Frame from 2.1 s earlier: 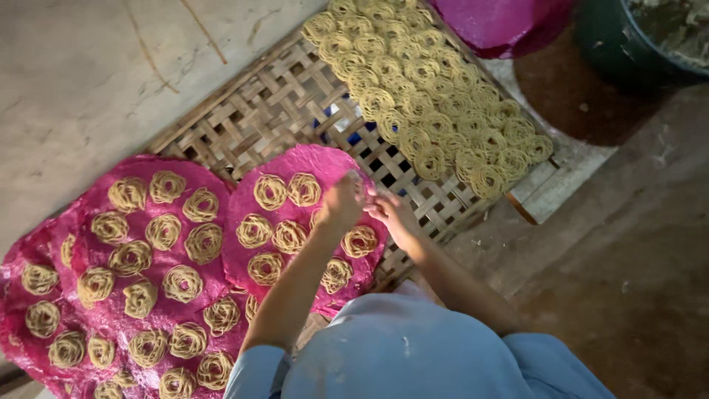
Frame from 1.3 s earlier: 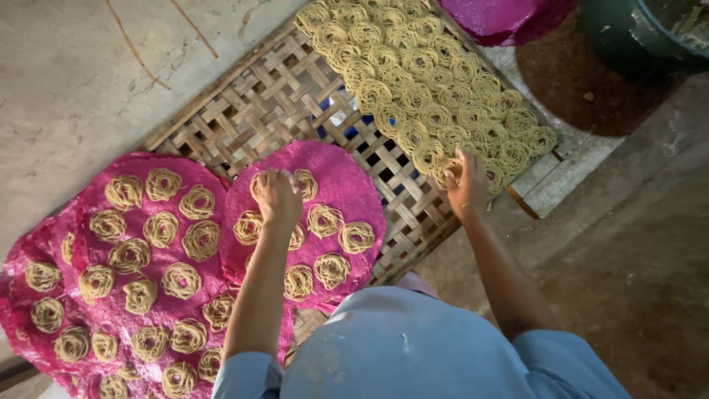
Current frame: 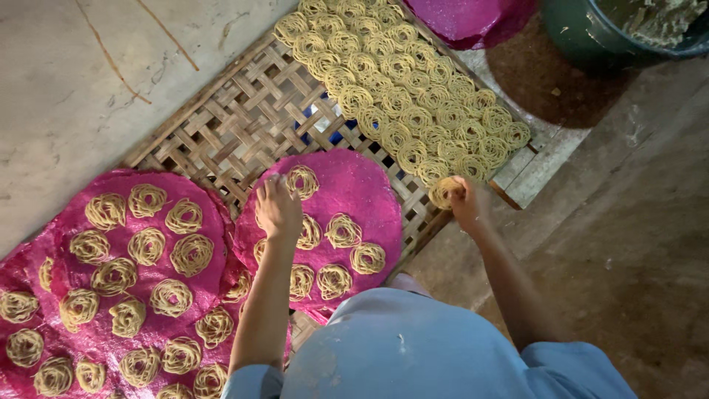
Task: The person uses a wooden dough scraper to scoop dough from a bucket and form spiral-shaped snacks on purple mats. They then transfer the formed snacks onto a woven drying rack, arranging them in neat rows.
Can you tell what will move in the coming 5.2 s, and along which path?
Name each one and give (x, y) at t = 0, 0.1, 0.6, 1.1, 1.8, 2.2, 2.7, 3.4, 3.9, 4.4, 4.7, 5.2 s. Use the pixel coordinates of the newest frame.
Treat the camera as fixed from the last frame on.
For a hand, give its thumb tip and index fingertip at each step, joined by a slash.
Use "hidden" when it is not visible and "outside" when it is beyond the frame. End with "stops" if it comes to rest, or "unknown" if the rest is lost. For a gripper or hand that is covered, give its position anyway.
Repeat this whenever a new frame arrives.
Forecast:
yellow spiral dough snack: (445, 193) (446, 190) (432, 188) stops
yellow spiral dough snack: (301, 182) (301, 182) (335, 173) (264, 64) (271, 55) (266, 51) stops
yellow spiral dough snack: (264, 216) (264, 216) (264, 216) (264, 216) (264, 216) (264, 216) (246, 186) (282, 68) stops
yellow spiral dough snack: (343, 231) (343, 231) (343, 231) (343, 231) (343, 231) (343, 231) (343, 231) (343, 231) (343, 231) (343, 231) (354, 221) (347, 217)
left hand: (298, 192)/(279, 178) (299, 189)/(285, 182) (336, 181)/(324, 173) (255, 218)/(237, 211) (242, 221)/(234, 219) (254, 220)/(232, 215) (277, 184)/(268, 185) (277, 73)/(268, 75) (312, 173)/(299, 151) (330, 228)/(323, 214) (364, 221)/(358, 213) (307, 173)/(302, 157)
right hand: (450, 192)/(457, 177) (452, 188)/(458, 171) (343, 154)/(334, 157) (255, 40)/(252, 31) (276, 56)/(282, 54) (265, 37)/(261, 23) (286, 176)/(287, 179) (277, 59)/(279, 57) (306, 129)/(300, 115) (344, 207)/(336, 194) (370, 204)/(362, 207) (355, 199)/(353, 189)

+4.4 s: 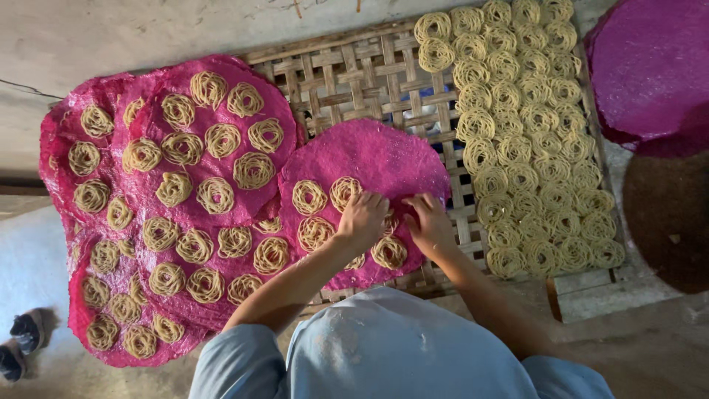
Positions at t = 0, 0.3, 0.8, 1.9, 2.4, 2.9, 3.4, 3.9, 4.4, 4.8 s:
yellow spiral dough snack: (385, 221) (404, 231) (401, 221) (437, 82) (446, 80) stops
yellow spiral dough snack: (347, 194) (347, 194) (347, 194) (347, 194) (347, 194) (391, 204) (437, 109) (449, 107) stops
yellow spiral dough snack: (309, 197) (309, 197) (309, 197) (309, 197) (309, 197) (309, 197) (309, 197) (309, 197) (304, 232) (403, 204)
left hand: (378, 223)/(380, 207) (416, 240)/(414, 229) (392, 164)/(397, 148) (425, 84)/(425, 76) (339, 197)/(339, 170) (398, 213)/(390, 201) (360, 193)/(359, 179) (313, 195)/(307, 182) (310, 231)/(311, 224) (390, 235)/(393, 210)
right hand: (405, 216)/(406, 200) (427, 226)/(418, 224) (418, 213)/(421, 203) (445, 80)/(453, 68) (380, 193)/(382, 183) (403, 199)/(401, 203) (440, 104)/(444, 93) (376, 167)/(373, 161) (346, 204)/(342, 190) (398, 202)/(392, 196)

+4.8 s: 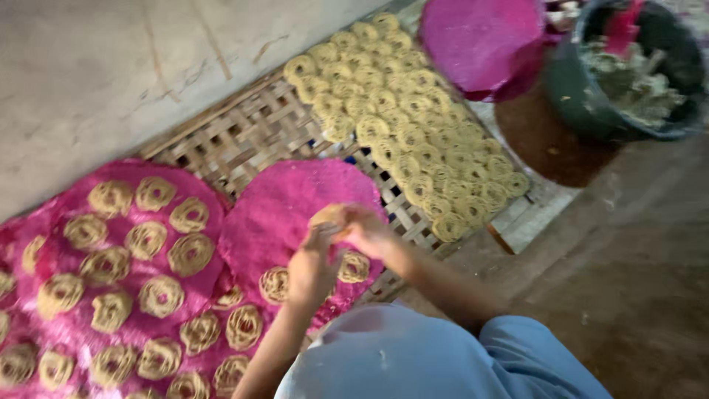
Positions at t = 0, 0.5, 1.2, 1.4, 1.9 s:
yellow spiral dough snack: (330, 219) (345, 146) stops
yellow spiral dough snack: (352, 266) (352, 266) (388, 251) (378, 178) (358, 167)
left hand: (338, 253)/(330, 231) (342, 274)/(340, 252) (375, 268)/(366, 253) (300, 275)/(289, 253) (285, 279)/(274, 267)
right hand: (332, 222)/(324, 220) (345, 140)/(343, 123) (397, 242)/(391, 240) (381, 170)/(377, 164) (352, 174)/(357, 152)

